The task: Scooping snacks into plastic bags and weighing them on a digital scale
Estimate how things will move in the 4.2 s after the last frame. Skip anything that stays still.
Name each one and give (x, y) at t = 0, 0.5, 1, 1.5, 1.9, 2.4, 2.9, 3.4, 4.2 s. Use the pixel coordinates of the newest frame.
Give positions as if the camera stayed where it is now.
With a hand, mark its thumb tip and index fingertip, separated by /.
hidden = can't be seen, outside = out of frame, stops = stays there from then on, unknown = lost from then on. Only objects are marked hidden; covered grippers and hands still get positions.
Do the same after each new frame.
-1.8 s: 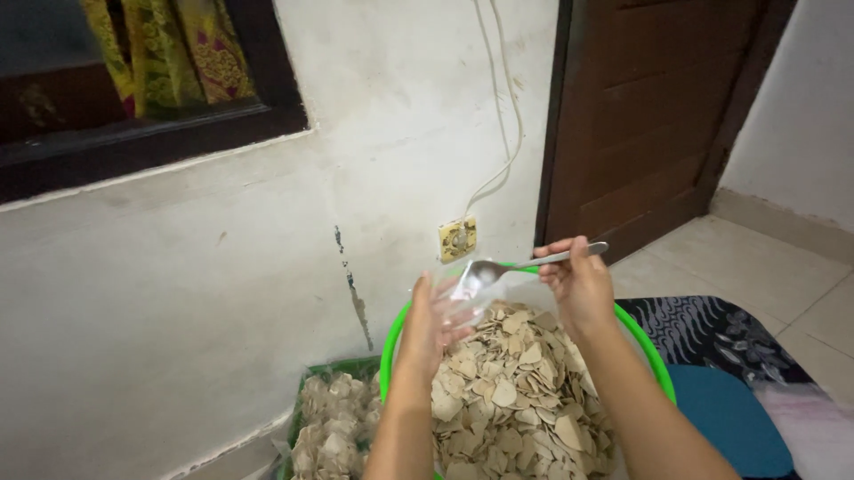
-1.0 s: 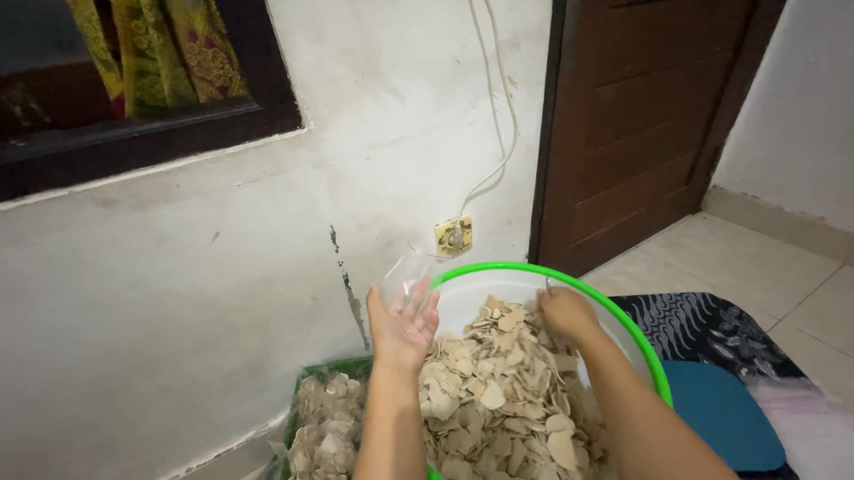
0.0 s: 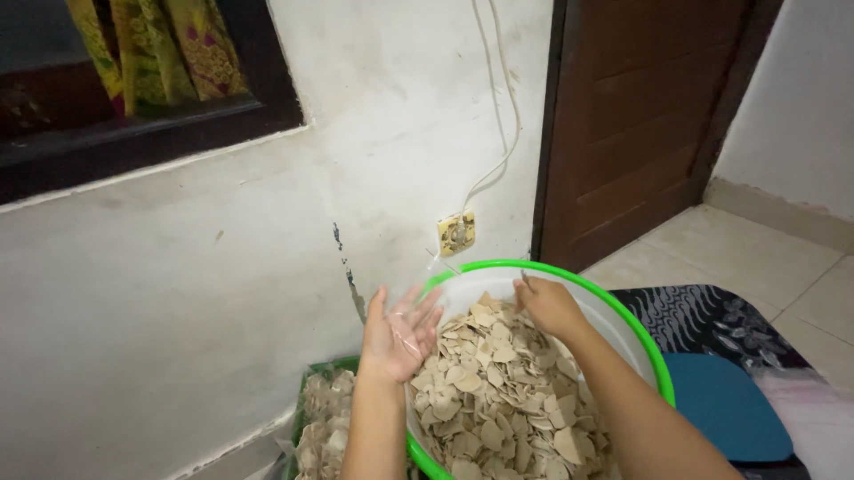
metal spoon: (526, 283) (528, 297) (523, 301) (493, 327) (480, 342) (497, 321) (496, 272) (519, 271) (506, 314)
right hand: (515, 286)/(516, 295) (531, 265)/(524, 283) (555, 251)/(534, 270) (506, 292)/(497, 309) (489, 309)/(481, 328) (518, 269)/(504, 287) (551, 246)/(521, 266) (556, 246)/(541, 260) (537, 281)/(522, 297)

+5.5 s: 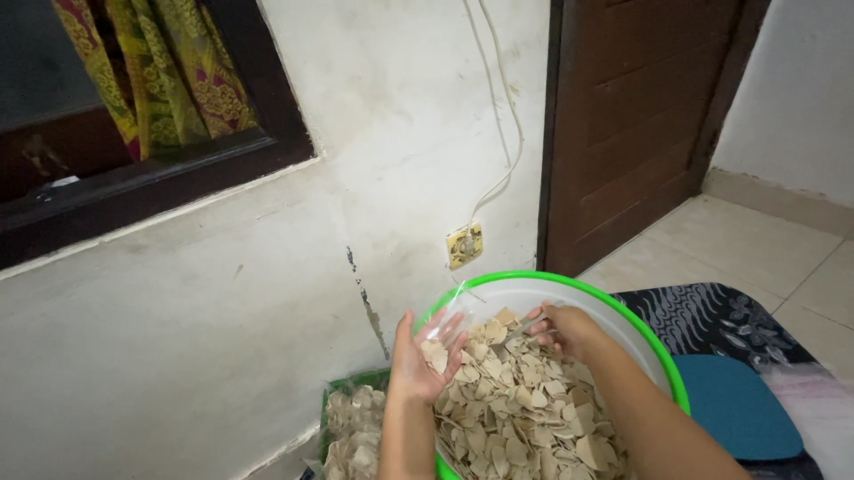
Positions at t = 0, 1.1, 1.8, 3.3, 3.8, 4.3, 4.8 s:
metal spoon: (523, 328) (536, 301) (493, 292) (521, 318) (518, 326) (513, 326) (525, 314)
right hand: (544, 304)/(530, 317) (574, 260)/(560, 279) (537, 271)/(519, 278) (549, 298)/(535, 305) (545, 300)/(532, 311) (540, 304)/(525, 315) (559, 282)/(545, 292)

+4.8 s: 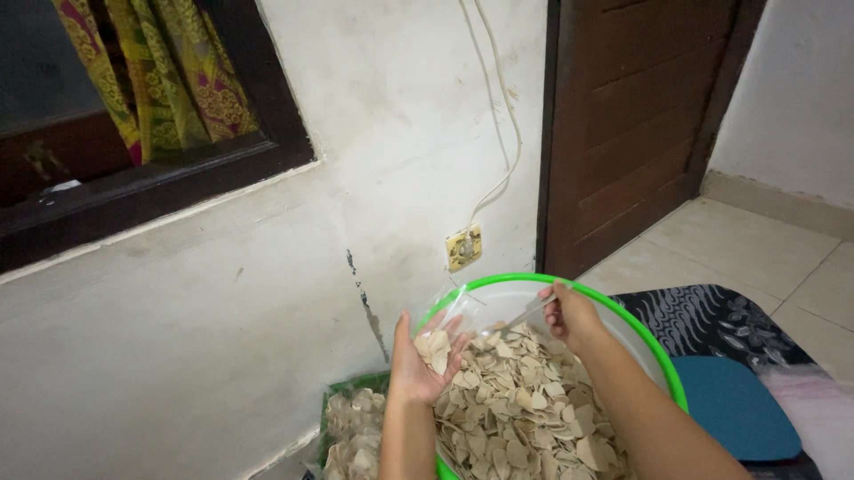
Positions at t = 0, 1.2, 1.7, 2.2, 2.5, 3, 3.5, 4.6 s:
metal spoon: (523, 316) (512, 269) (513, 309) (514, 319) (511, 321) (516, 323) (511, 327) (516, 316)
right hand: (557, 283)/(543, 294) (557, 266)/(541, 270) (534, 282)/(525, 294) (540, 298)/(525, 310) (537, 298)/(524, 309) (540, 296)/(525, 311) (534, 306)/(519, 316) (540, 288)/(528, 299)

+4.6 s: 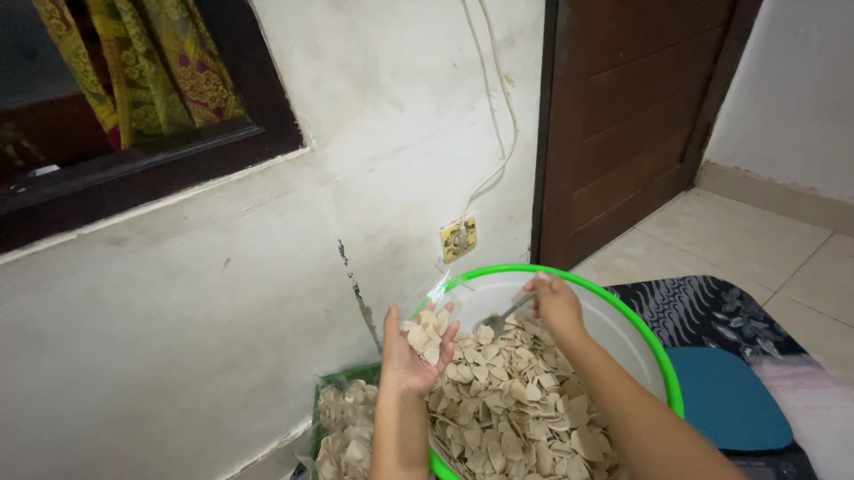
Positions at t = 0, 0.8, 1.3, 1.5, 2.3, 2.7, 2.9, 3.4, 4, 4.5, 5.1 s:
metal spoon: (514, 308) (514, 311) (506, 310) (508, 308) (499, 317) (493, 320) (496, 316) (505, 309) (531, 276) (484, 285) (508, 295)
right hand: (537, 280)/(526, 291) (535, 292)/(520, 302) (539, 288)/(521, 297) (542, 278)/(527, 290) (516, 289)/(508, 305) (521, 298)/(505, 309) (524, 295)/(506, 303) (538, 282)/(519, 292) (600, 241)/(575, 259) (525, 262)/(506, 275) (536, 263)/(527, 271)

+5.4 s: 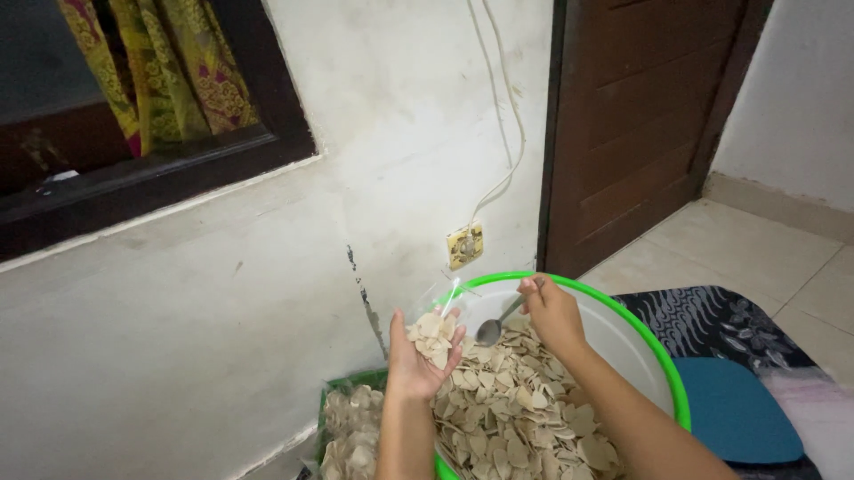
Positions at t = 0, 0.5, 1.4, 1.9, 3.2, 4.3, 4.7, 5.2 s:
metal spoon: (508, 312) (502, 326) (527, 293) (482, 295) (503, 322) (509, 325) (525, 299) (535, 268)
left hand: (396, 311)/(445, 306) (397, 311)/(440, 306) (395, 309)/(447, 307) (396, 310)/(448, 312) (417, 309)/(426, 301) (390, 309)/(426, 301) (392, 309)/(427, 300) (398, 308)/(437, 305)
right hand: (530, 277)/(520, 292) (529, 301)/(517, 312) (578, 253)/(564, 272) (513, 283)/(504, 291) (522, 289)/(513, 305) (545, 302)/(530, 310) (575, 266)/(556, 279) (601, 248)/(576, 261)

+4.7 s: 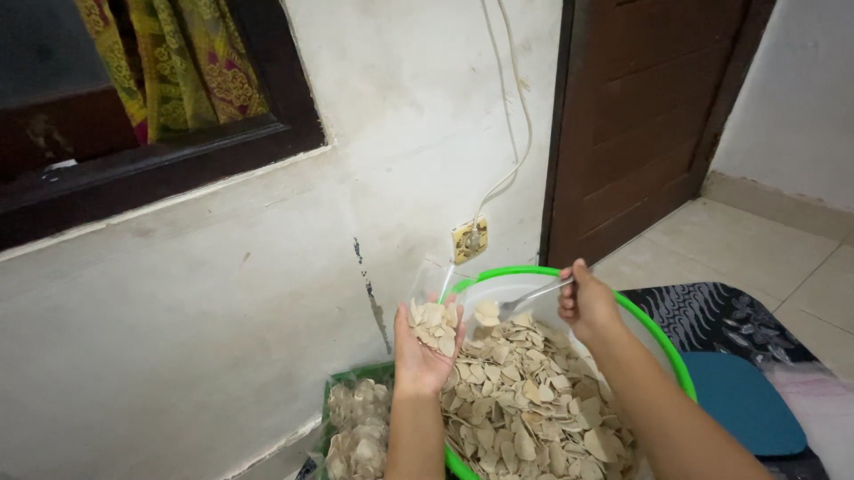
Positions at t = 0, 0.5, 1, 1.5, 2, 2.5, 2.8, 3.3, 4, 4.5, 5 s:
metal spoon: (532, 295) (545, 263) (535, 263) (512, 310) (507, 315) (511, 321) (513, 320) (523, 313) (543, 262) (537, 259) (515, 295)
left hand: (401, 304)/(435, 295) (407, 302)/(445, 300) (405, 303)/(446, 299) (429, 305)/(442, 303) (429, 303)/(439, 299) (444, 309)/(443, 301) (444, 308)/(444, 299) (417, 301)/(434, 297) (410, 302)/(440, 300) (411, 305)/(436, 298) (439, 310)/(438, 303)
right hand: (582, 262)/(564, 275) (611, 244)/(586, 256) (589, 253)/(568, 258) (521, 284)/(518, 295) (527, 293)/(517, 301) (532, 294)/(520, 306) (539, 295)/(525, 304) (554, 287)/(539, 299) (602, 242)/(576, 251) (592, 249)/(570, 252) (553, 261)/(538, 274)

